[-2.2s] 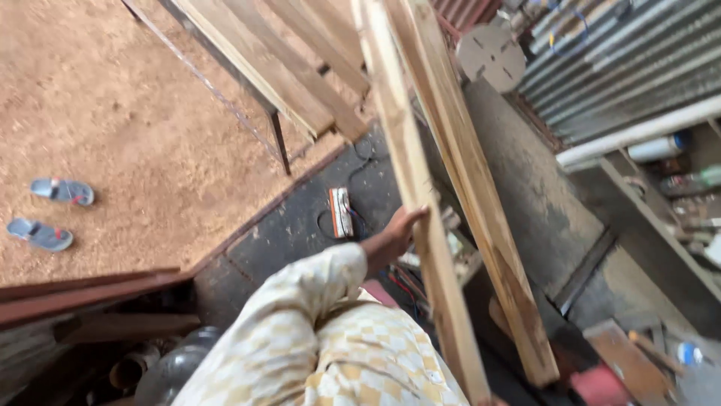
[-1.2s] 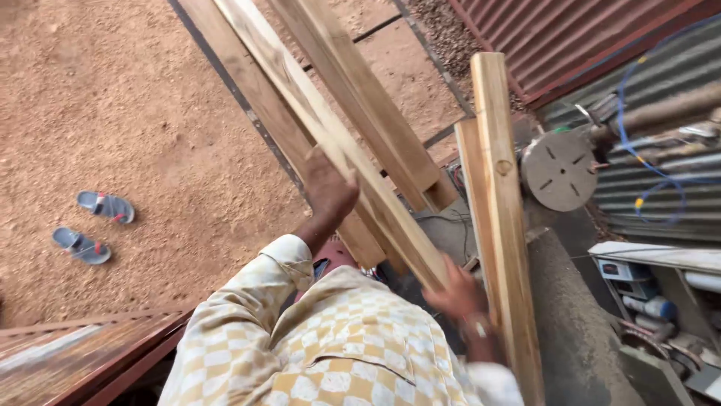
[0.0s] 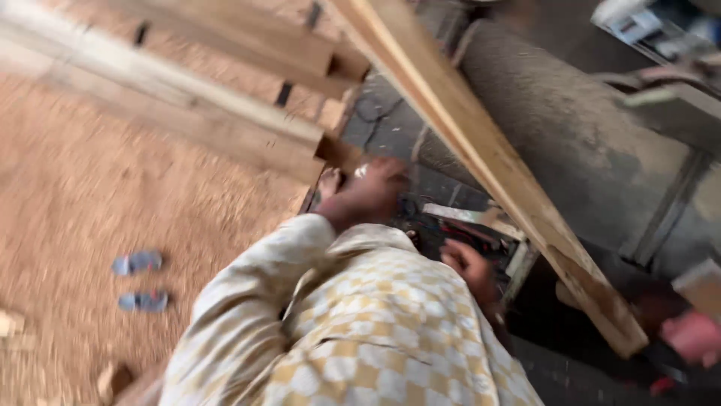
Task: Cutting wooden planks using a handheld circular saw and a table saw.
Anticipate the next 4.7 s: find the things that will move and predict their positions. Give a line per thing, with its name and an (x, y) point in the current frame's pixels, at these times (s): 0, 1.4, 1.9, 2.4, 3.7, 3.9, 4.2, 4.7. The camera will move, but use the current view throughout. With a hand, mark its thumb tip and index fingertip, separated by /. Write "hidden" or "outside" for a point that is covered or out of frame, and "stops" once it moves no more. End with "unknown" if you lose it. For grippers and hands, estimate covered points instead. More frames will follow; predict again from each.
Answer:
wooden plank with knot and dark streak: (467, 124) (532, 196) (569, 230) (573, 234) (531, 215) (545, 213) (565, 208) (608, 221)
red handheld circular saw: (696, 321) (696, 321) (696, 321) (696, 321) (696, 321) (696, 321) outside outside
left hand: (396, 200)/(405, 189) (517, 214)/(569, 202) (509, 207)/(545, 203) (510, 211)/(534, 205) (539, 243)/(560, 222) (548, 242)/(570, 226) (573, 262)/(616, 240) (622, 280)/(636, 267)
right hand: (440, 255)/(441, 240) (624, 377)/(673, 391) (644, 355)/(701, 365) (668, 352)/(703, 355) outside outside outside outside

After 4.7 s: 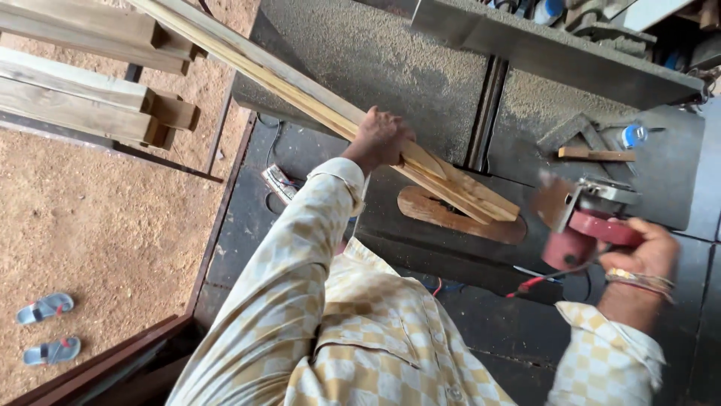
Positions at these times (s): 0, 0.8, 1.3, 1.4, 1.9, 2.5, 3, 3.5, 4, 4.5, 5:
wooden plank with knot and dark streak: (321, 104) (305, 109) (320, 112) (320, 111) (320, 111) (317, 110) (318, 111) (309, 109) (306, 109) (303, 108) (293, 113)
red handheld circular saw: (586, 220) (462, 222) (450, 208) (448, 205) (450, 200) (450, 191) (457, 176) (461, 202) (458, 202) (474, 178) (560, 230)
left hand: (400, 161)/(408, 143) (380, 153)/(386, 131) (380, 151)/(386, 128) (379, 151)/(385, 128) (379, 151)/(384, 126) (377, 151)/(382, 128) (377, 152)/(380, 130) (374, 141)/(378, 128) (374, 147)/(377, 128) (376, 150)/(380, 132) (286, 113)/(291, 95)
right hand: (638, 218)/(632, 220) (498, 242)/(507, 240) (485, 237)/(493, 237) (484, 235)/(493, 233) (487, 228)/(495, 226) (492, 220)/(498, 221) (502, 201)/(513, 196) (503, 227)/(516, 223) (492, 227)/(498, 230) (509, 202)/(519, 200) (576, 254)/(590, 256)

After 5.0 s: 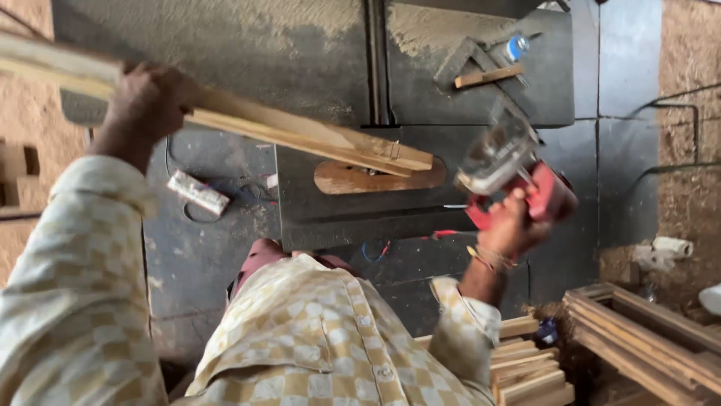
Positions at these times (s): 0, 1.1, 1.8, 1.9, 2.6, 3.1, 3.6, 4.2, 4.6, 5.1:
red handheld circular saw: (515, 175) (358, 175) (366, 156) (365, 155) (369, 148) (370, 139) (377, 92) (373, 168) (376, 164) (377, 157)
left hand: (189, 105)/(189, 82) (203, 119)/(197, 101) (200, 123)/(198, 93) (200, 122)/(199, 93) (201, 122)/(199, 90) (200, 123)/(197, 91) stops
right hand: (516, 190)/(526, 189) (363, 188)/(372, 185) (369, 181)/(376, 177) (370, 181)/(377, 177) (372, 173)/(380, 170) (374, 164)/(382, 159) (382, 116)/(391, 108) (378, 189)/(385, 190) (380, 186)/(388, 183) (381, 179)/(386, 179)

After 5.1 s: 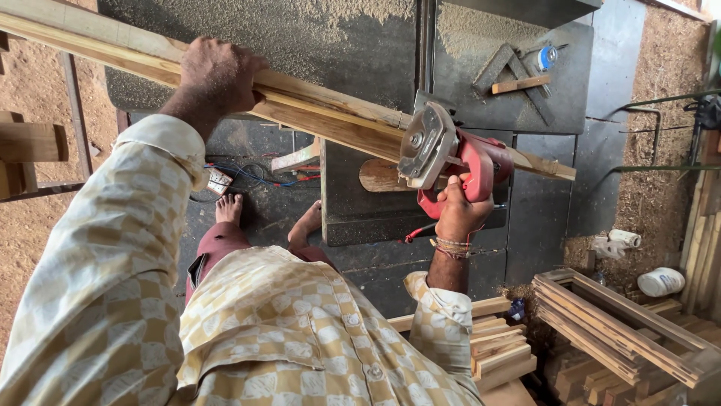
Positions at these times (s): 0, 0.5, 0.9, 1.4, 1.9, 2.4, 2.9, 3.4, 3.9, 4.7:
wooden plank with knot and dark streak: (270, 87) (271, 90) (271, 94) (295, 96) (343, 110) (343, 105) (342, 104) (341, 103) (340, 100) (335, 98)
red handheld circular saw: (451, 156) (455, 142) (467, 123) (436, 163) (350, 170) (327, 151) (321, 141) (325, 128) (325, 121) (324, 105)
left hand: (261, 100)/(262, 67) (261, 100)/(263, 67) (255, 103)/(251, 73) (166, 88)/(160, 40) (225, 109)/(232, 84) (189, 93)/(190, 65) (198, 98)/(190, 65) stops
right hand: (453, 177)/(459, 178) (457, 161)/(469, 157) (468, 139)/(480, 131) (436, 188)/(451, 178) (356, 203)/(375, 192) (340, 173)/(351, 161) (328, 165)/(335, 162) (334, 156)/(340, 149) (334, 150)/(339, 144) (334, 131)/(342, 124)

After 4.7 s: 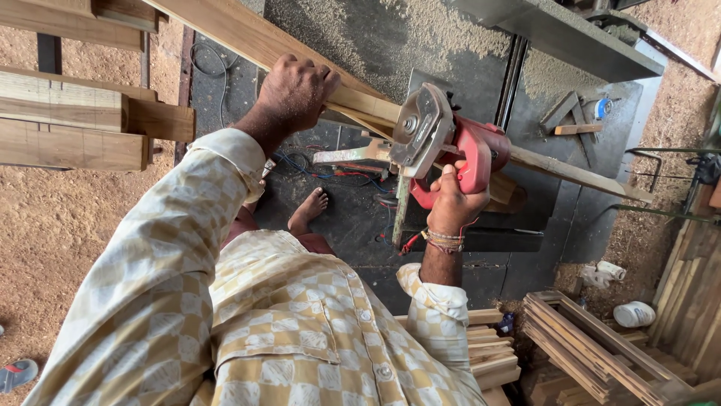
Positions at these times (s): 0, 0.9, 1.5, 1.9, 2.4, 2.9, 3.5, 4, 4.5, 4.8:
wooden plank with knot and dark streak: (453, 135) (453, 137) (455, 143) (457, 142) (451, 165) (375, 127) (407, 100) (373, 101) (372, 110) (371, 113)
red handheld circular saw: (445, 141) (433, 174) (439, 156) (446, 129) (541, 230) (530, 301) (528, 262) (536, 247) (562, 247) (562, 247)
left hand: (325, 109)/(327, 79) (325, 107)/(326, 74) (324, 106)/(329, 85) (321, 107)/(327, 87) (318, 128)/(327, 105) (166, 71)/(177, 61) (212, 75)/(212, 28) (380, 115)/(373, 92) (349, 138)/(350, 81) (323, 136)/(323, 85)
right hand: (448, 166)/(457, 162) (432, 194)/(443, 191) (441, 181)/(453, 168) (447, 151)/(462, 140) (534, 253)/(555, 234) (512, 321)/(512, 319) (531, 286)/(533, 284) (539, 272)/(524, 262) (499, 273)/(502, 275) (518, 269)/(523, 278)

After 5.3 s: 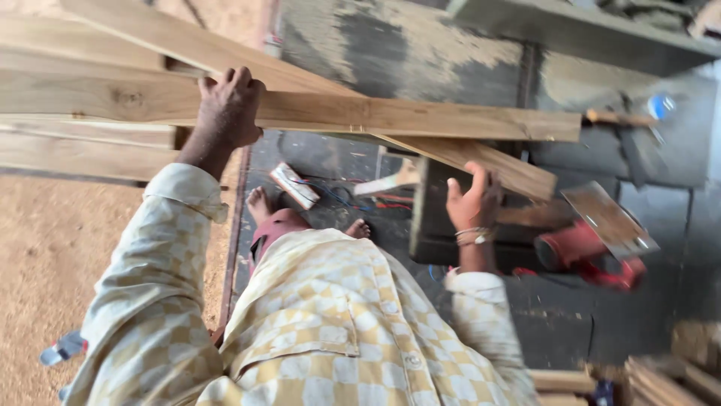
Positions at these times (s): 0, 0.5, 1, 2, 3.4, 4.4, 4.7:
wooden plank with knot and dark streak: (287, 111) (235, 126) (116, 139) (44, 156) hidden hidden hidden
light brown wooden plank: (287, 79) (287, 79) (287, 79) (287, 79) (430, 168) (408, 146) (409, 155)
red handheld circular saw: (597, 235) (597, 235) (597, 235) (597, 235) (597, 235) (617, 268) (669, 284)
left hand: (256, 135)/(259, 94) (218, 152)/(223, 111) (97, 143)/(100, 110) (79, 158)/(16, 195) (409, 182)/(429, 151) (437, 172)/(448, 140) (468, 188)/(474, 160)
right hand: (452, 182)/(471, 165) (451, 143)/(461, 96) (350, 187)/(353, 150) (227, 217)/(220, 199) (626, 331)/(598, 325) (614, 290)/(601, 285) (637, 269)/(644, 271)

